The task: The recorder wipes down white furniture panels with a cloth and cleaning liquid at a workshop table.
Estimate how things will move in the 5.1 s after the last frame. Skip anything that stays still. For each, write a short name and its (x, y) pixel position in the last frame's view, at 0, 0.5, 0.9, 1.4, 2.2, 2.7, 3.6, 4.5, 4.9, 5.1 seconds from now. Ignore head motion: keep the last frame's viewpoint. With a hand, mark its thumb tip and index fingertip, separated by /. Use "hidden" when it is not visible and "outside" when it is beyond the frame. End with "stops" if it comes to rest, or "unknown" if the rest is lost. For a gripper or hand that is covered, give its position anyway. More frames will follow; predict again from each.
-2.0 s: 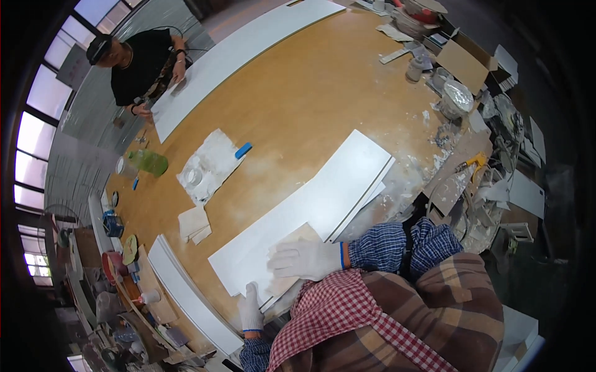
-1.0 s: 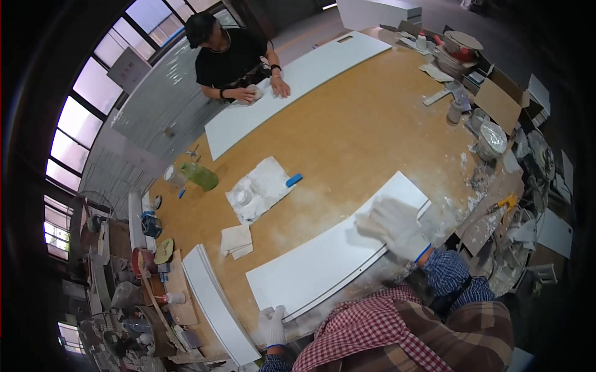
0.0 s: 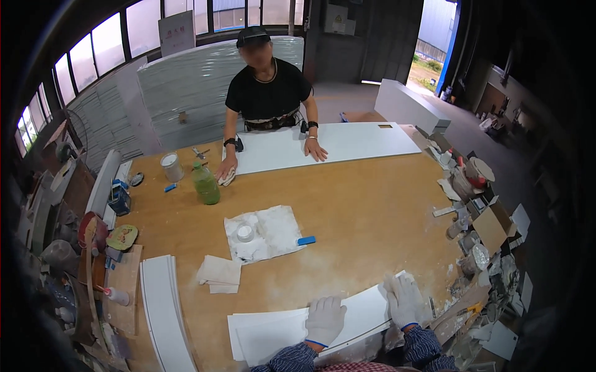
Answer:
beige folded wiping cloth: (396, 285) (406, 277) (406, 276) (402, 277) (405, 278) (390, 287) (375, 297) (371, 293) (366, 289) (366, 289)
right hand: (384, 299)/(391, 281) (394, 286)/(406, 270) (395, 288)/(406, 273) (391, 287)/(403, 271) (394, 285)/(407, 272) (380, 297)/(390, 281) (371, 307)/(380, 288) (371, 298)/(377, 279) (360, 298)/(361, 280) (363, 298)/(361, 281)

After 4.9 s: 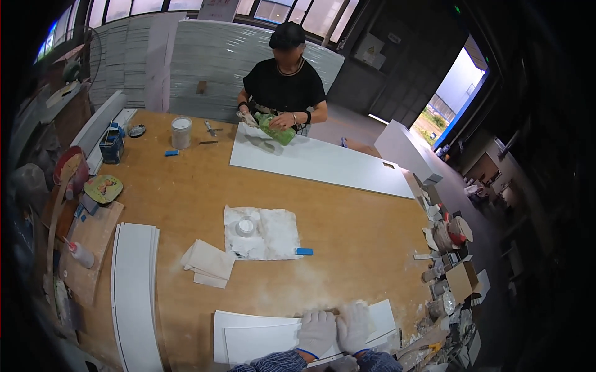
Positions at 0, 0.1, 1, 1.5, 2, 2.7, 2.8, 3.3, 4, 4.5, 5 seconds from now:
beige folded wiping cloth: (352, 312) (353, 311) (350, 323) (355, 319) (368, 322) (363, 327) (355, 335) (376, 314) (353, 334) (360, 319) (380, 313)
white grooved furniture panel: (309, 338) (311, 338) (310, 344) (313, 332) (321, 332) (319, 331) (317, 330) (322, 328) stops
left hand: (332, 323)/(330, 318) (332, 325)/(330, 319) (329, 327)/(329, 321) (320, 317)/(320, 311) (259, 325)/(256, 309) (292, 350)/(288, 326) (316, 351)/(315, 326) (321, 355)/(324, 328) (318, 356)/(321, 329) stops
right hand: (345, 319)/(349, 302) (347, 320)/(349, 303) (341, 333)/(342, 317) (345, 327)/(349, 314) (351, 326)/(355, 316) (355, 337)/(359, 326) (348, 342)/(352, 331) (366, 324)/(369, 316) (341, 341)/(347, 328) (350, 320)/(355, 305) (364, 318)/(370, 306)

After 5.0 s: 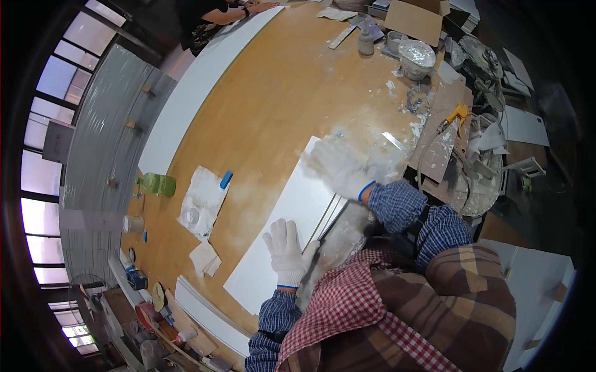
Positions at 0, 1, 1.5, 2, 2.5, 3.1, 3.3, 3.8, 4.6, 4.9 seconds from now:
beige folded wiping cloth: (328, 156) (309, 159) (266, 302) (326, 145) (256, 308) (334, 130) (304, 169) (286, 238) (293, 225) (289, 233)
white grooved furniture panel: (292, 221) (288, 240) (293, 229) (294, 234) (295, 224) (296, 228) (279, 247) (263, 292) (236, 329) (234, 325)
left hand: (315, 244)/(290, 224) (260, 302)/(266, 304) (243, 313)/(261, 292) (257, 311)/(256, 302) (241, 323)/(255, 302) (255, 311)/(255, 304) (242, 327)/(247, 317) (304, 283)/(308, 273) (261, 356)/(260, 348) (258, 354)/(259, 349)
right hand: (316, 179)/(307, 165) (305, 173)/(295, 155) (271, 316)/(254, 315) (314, 160)/(312, 145) (268, 324)/(254, 324) (326, 131)/(310, 118) (305, 176)/(284, 167) (298, 252)/(277, 247) (307, 239)/(285, 232) (302, 249)/(281, 240)

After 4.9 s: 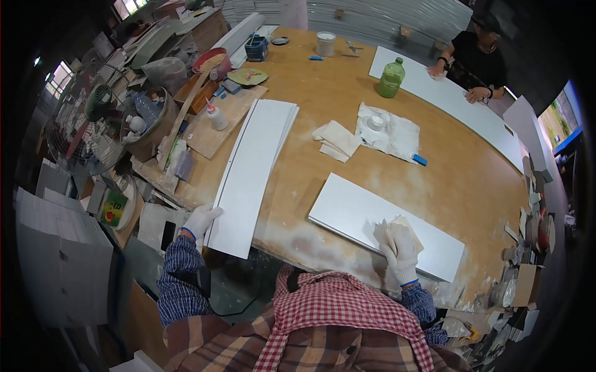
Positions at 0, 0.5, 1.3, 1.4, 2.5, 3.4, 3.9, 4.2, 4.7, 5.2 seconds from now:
beige folded wiping cloth: (402, 234) (405, 237) (460, 260) (458, 256) (452, 256) (439, 255) (381, 232) (458, 257) (335, 227) (456, 270)
white grooved furniture panel: (384, 226) (384, 226) (384, 226) (384, 226) (381, 231) (388, 234) (393, 239) (382, 235) (392, 235) (393, 230)
left hand: (220, 210)/(223, 209) (216, 203)/(209, 199) (322, 190)/(318, 172) (322, 190)/(317, 172) (314, 217)/(307, 188) (322, 229)/(314, 191) (308, 225)/(306, 195) (310, 227)/(312, 204) (312, 229)/(315, 203) (335, 242)/(342, 236)
right hand: (386, 248)/(393, 227) (391, 248)/(392, 230) (446, 248)/(454, 238) (451, 249)/(459, 241) (443, 248)/(453, 242) (419, 255)/(427, 245) (360, 233)/(361, 221) (451, 245)/(464, 235) (314, 240)/(310, 224) (450, 274)/(464, 260)

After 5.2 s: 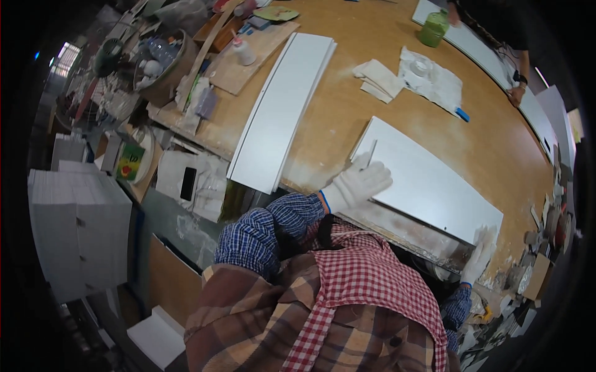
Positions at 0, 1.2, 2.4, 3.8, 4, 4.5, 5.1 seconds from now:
beige folded wiping cloth: (486, 239) (399, 185) (426, 163) (490, 195) (461, 165) (401, 200) (486, 213)
white grooved furniture panel: (430, 183) (435, 193) (423, 192) (404, 188) (416, 187) (422, 185) (349, 126)
left hand: (373, 188)/(381, 182) (351, 180)/(358, 178) (330, 146)/(354, 161) (332, 161)/(341, 167) (337, 158)/(349, 167) (348, 163)/(360, 174) (259, 180)/(275, 171)
right hand: (480, 242)/(494, 230) (379, 200)/(383, 182) (402, 168)/(410, 153) (480, 189)/(489, 178) (440, 160)/(445, 143) (385, 222)/(378, 209) (483, 216)/(485, 212)

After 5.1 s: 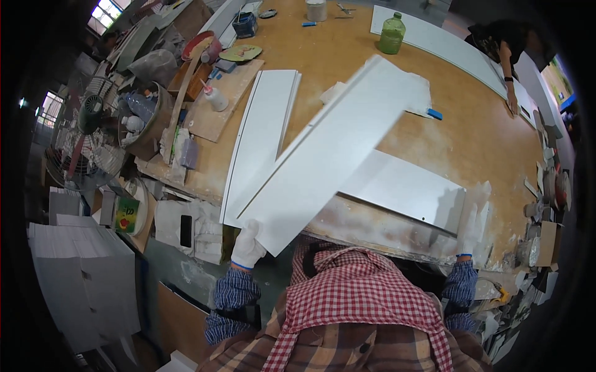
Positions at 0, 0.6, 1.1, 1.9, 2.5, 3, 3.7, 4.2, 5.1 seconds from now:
beige folded wiping cloth: (478, 203) (463, 198) (382, 184) (439, 204) (430, 201) (441, 211) (452, 221) (474, 214) (447, 225)
white grooved furniture panel: (326, 153) (248, 149) (249, 129) stops
left hand: (250, 220)/(264, 209) (218, 216)/(234, 214) (328, 175)/(325, 154) (337, 162)/(326, 140) (334, 163)/(325, 139) (335, 164)/(326, 141) stops
right hand: (475, 207)/(477, 203) (460, 203)/(465, 194) (362, 193)/(362, 179) (423, 205)/(424, 187) (415, 203)/(423, 192) (429, 215)/(432, 201) (444, 224)/(454, 216) (468, 223)/(476, 217) (438, 230)/(449, 222)

